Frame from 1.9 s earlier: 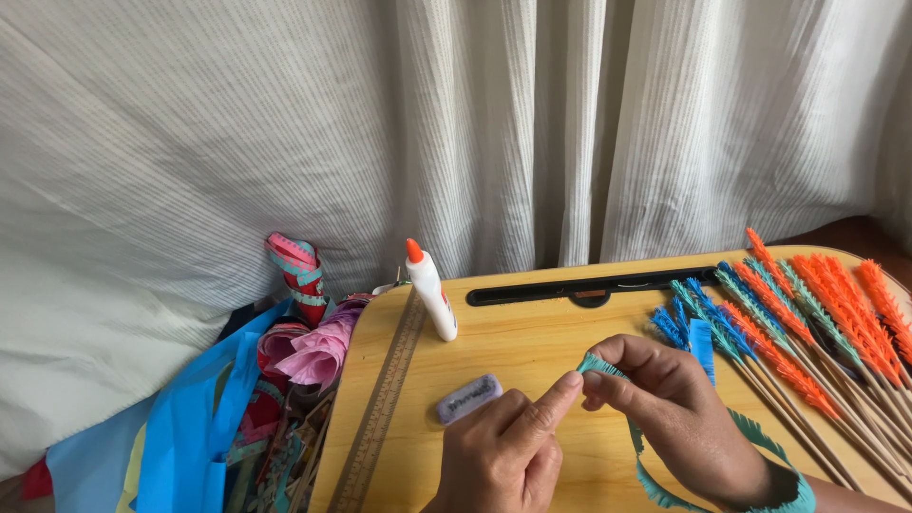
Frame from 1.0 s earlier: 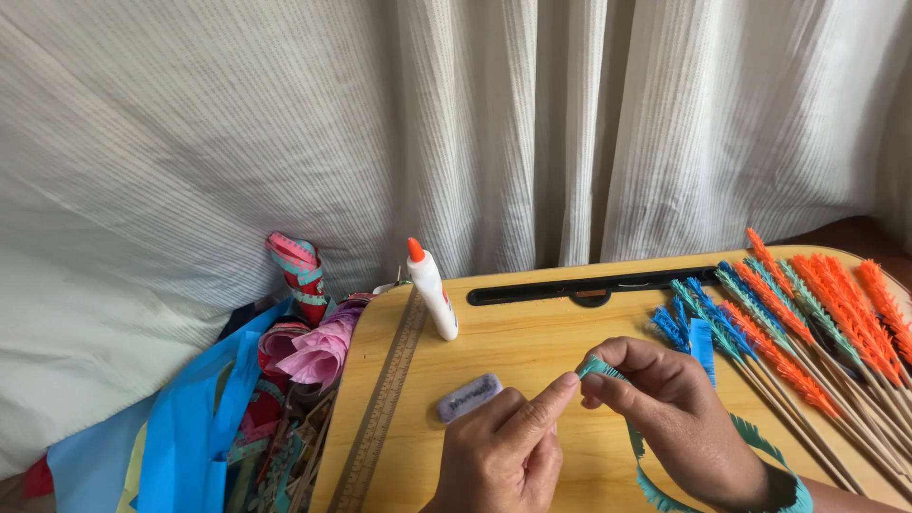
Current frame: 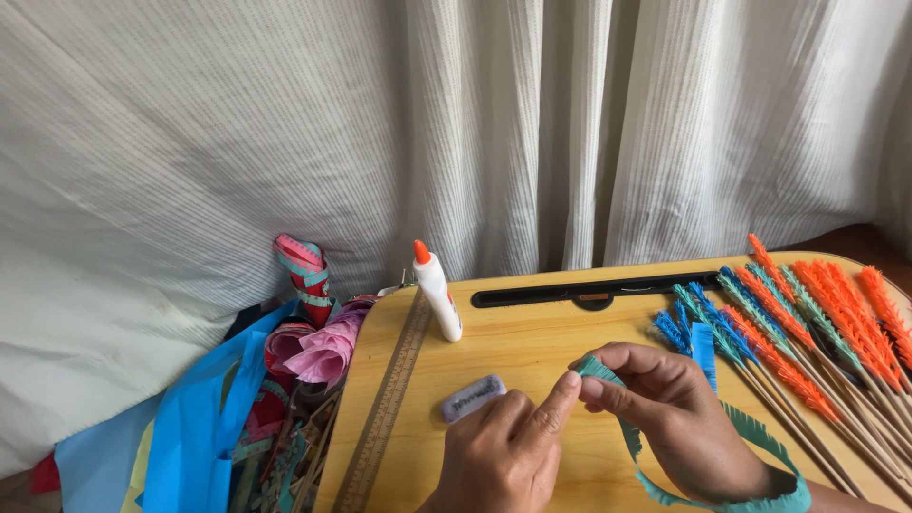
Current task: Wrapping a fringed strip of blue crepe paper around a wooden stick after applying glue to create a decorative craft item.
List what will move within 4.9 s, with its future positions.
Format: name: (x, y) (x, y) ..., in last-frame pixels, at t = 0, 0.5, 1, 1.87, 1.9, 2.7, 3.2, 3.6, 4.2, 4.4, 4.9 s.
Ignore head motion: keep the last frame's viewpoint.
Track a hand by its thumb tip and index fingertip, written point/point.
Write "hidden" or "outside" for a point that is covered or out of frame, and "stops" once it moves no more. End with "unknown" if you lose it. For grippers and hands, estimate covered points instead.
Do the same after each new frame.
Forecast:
teal fringed crepe paper strip: (727, 506) (729, 494) (729, 486) (719, 493) (719, 492) (716, 498) (715, 501) (713, 493) (701, 470) (700, 466) (693, 512)
thin wooden stick: hidden (560, 399) (566, 391) (558, 385) (558, 386) (561, 384) (559, 379) (565, 374) (562, 367) (563, 373) (428, 462)
left hand: (539, 409)/(571, 375) (556, 410)/(548, 364) (563, 396)/(587, 411) (559, 393)/(566, 415) (560, 393)/(565, 417) (561, 393)/(568, 408) (545, 390)/(554, 386) (543, 388)/(549, 368) (529, 382)/(539, 364) (535, 389)/(546, 372) (551, 387)/(551, 391)
right hand: (585, 384)/(580, 379) (592, 375)/(589, 371) (607, 370)/(599, 362) (600, 364)/(597, 366) (601, 365)/(597, 365) (605, 369)/(604, 361) (605, 370)/(601, 360) (605, 371)/(602, 362) (606, 369)/(605, 361) (604, 367)/(603, 357) (588, 401)/(596, 404)

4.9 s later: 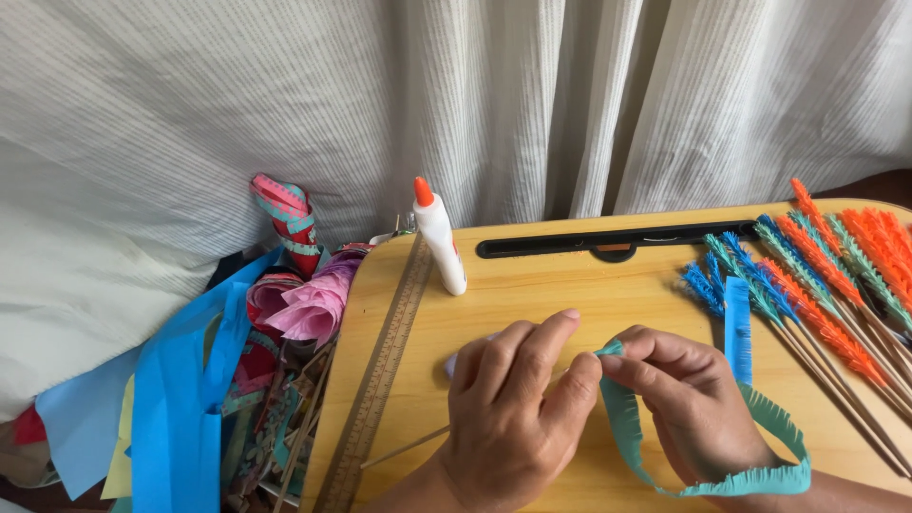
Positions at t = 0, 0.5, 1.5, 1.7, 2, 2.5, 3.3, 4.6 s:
teal fringed crepe paper strip: (727, 486) (713, 474) (706, 462) (707, 464) (705, 466) (735, 422) stops
thin wooden stick: (435, 435) (437, 432) (438, 431) (438, 430) (431, 446) (574, 354) (573, 349) (584, 352)
left hand: (586, 359)/(584, 362) (581, 367)/(578, 379) (585, 359)/(580, 363) (578, 360)/(576, 373) (578, 369)/(571, 371) (566, 364)/(561, 390) (569, 356)/(588, 374) (582, 362)/(604, 376)
right hand: (610, 365)/(619, 368) (606, 373)/(609, 379) (607, 363)/(615, 363) (601, 367)/(610, 372) (600, 363)/(607, 369) (632, 326)/(628, 326) (632, 323)/(632, 313) (648, 296)/(643, 304)

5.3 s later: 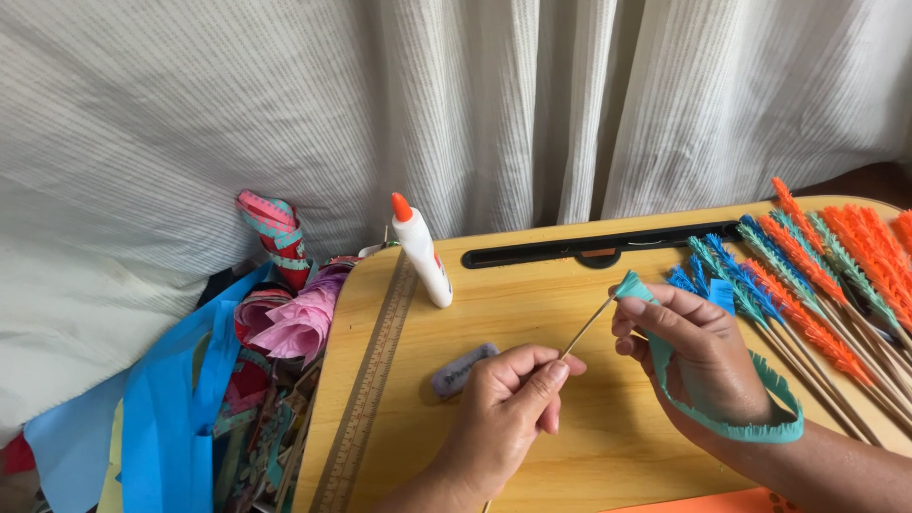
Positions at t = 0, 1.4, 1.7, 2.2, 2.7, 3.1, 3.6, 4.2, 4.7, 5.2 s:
teal fringed crepe paper strip: (727, 430) (736, 425) (735, 426) (736, 423) (733, 428) (737, 430) (749, 425) (750, 429) (758, 439) (751, 441)
right hand: (629, 303)/(621, 312) (626, 300)/(627, 306) (627, 298)/(625, 305) (626, 298)/(628, 308) (627, 301)/(625, 309) (628, 303)/(628, 306) (638, 292)/(633, 297) (635, 291)/(632, 300) (634, 300)/(626, 300) (637, 306)/(637, 294)

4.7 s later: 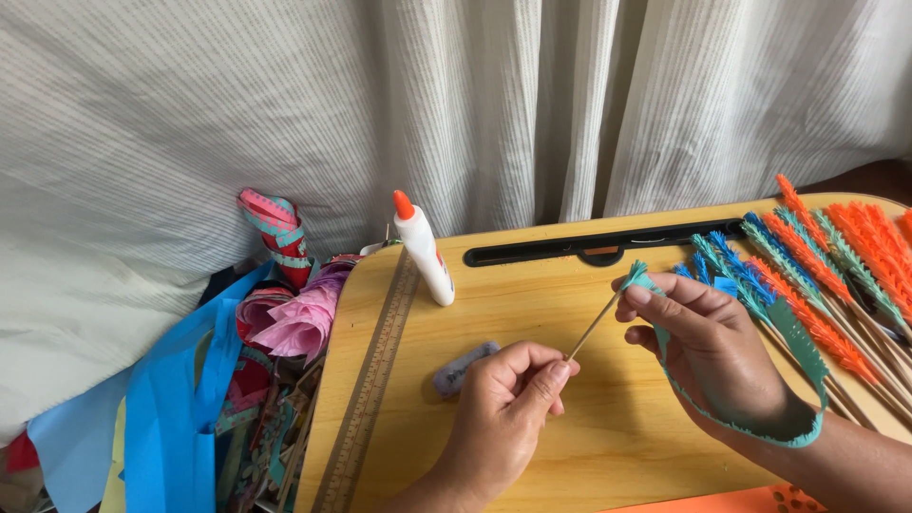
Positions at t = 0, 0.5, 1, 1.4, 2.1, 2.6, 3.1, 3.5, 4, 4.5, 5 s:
teal fringed crepe paper strip: (762, 437) (755, 439) (731, 461) (683, 414) (669, 424) stops
right hand: (637, 298)/(629, 298) (640, 304)/(640, 292) (633, 302)/(633, 300) (658, 295)/(632, 286) (634, 306)/(636, 294) stops

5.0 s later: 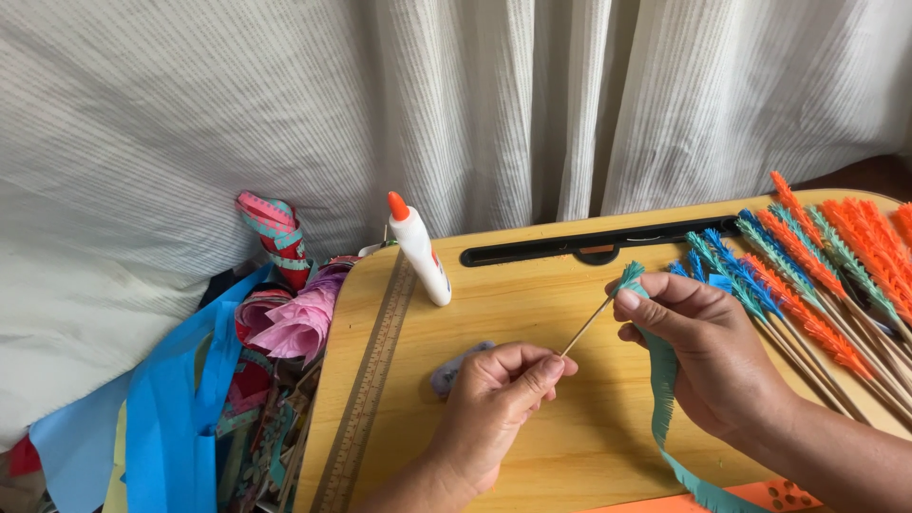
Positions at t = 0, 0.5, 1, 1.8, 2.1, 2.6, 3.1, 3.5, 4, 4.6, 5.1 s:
left hand: (561, 362)/(572, 369) (562, 365)/(569, 366) (560, 366)/(560, 378) (557, 361)/(556, 375) (567, 369)/(563, 382) (564, 365)/(578, 383) (562, 366)/(570, 378) (561, 363)/(558, 380) (555, 358)/(553, 379) (557, 358)/(553, 379) (560, 361)/(567, 377)
right hand: (625, 301)/(629, 298) (627, 304)/(631, 299) (624, 309)/(628, 305) (619, 306)/(616, 307) (620, 307)/(617, 306) (619, 313)/(624, 309) (621, 317)/(631, 305) (620, 318)/(631, 308) (612, 324)/(627, 307) (613, 323)/(624, 308) (620, 315)/(625, 311)

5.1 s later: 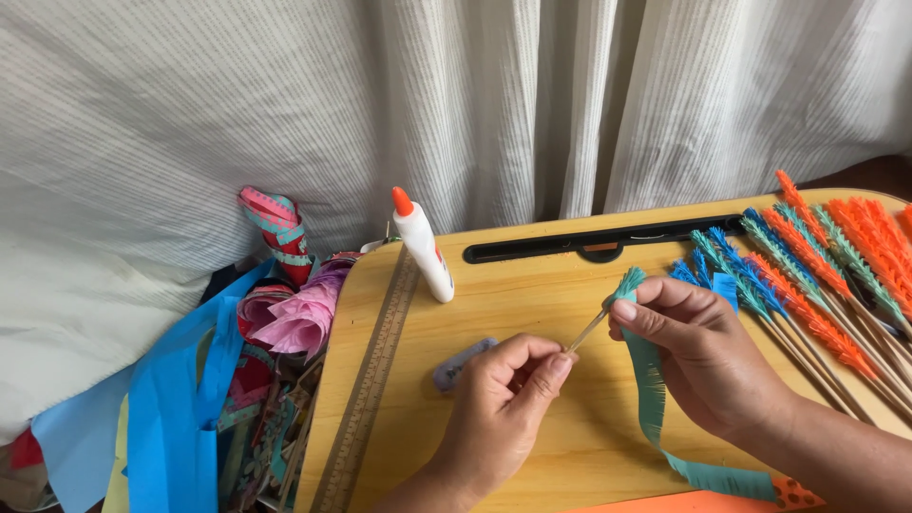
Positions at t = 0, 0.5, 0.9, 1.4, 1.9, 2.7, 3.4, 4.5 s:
thin wooden stick: (569, 351) (572, 359) (567, 356) (562, 355) (572, 361) (573, 363) (572, 372) (571, 362)
left hand: (564, 357)/(570, 374) (566, 363)/(575, 387) (565, 361)/(570, 380) (560, 363)/(558, 379) (569, 366)/(585, 389) (578, 374)/(576, 390) (575, 381)/(565, 407) (568, 369)/(578, 382)
right hand: (624, 313)/(629, 308) (620, 318)/(624, 312) (618, 316)/(620, 319) (617, 324)/(631, 320) (615, 323)/(623, 322) (617, 327)/(617, 328) (614, 337)/(613, 334) (614, 327)/(616, 327)

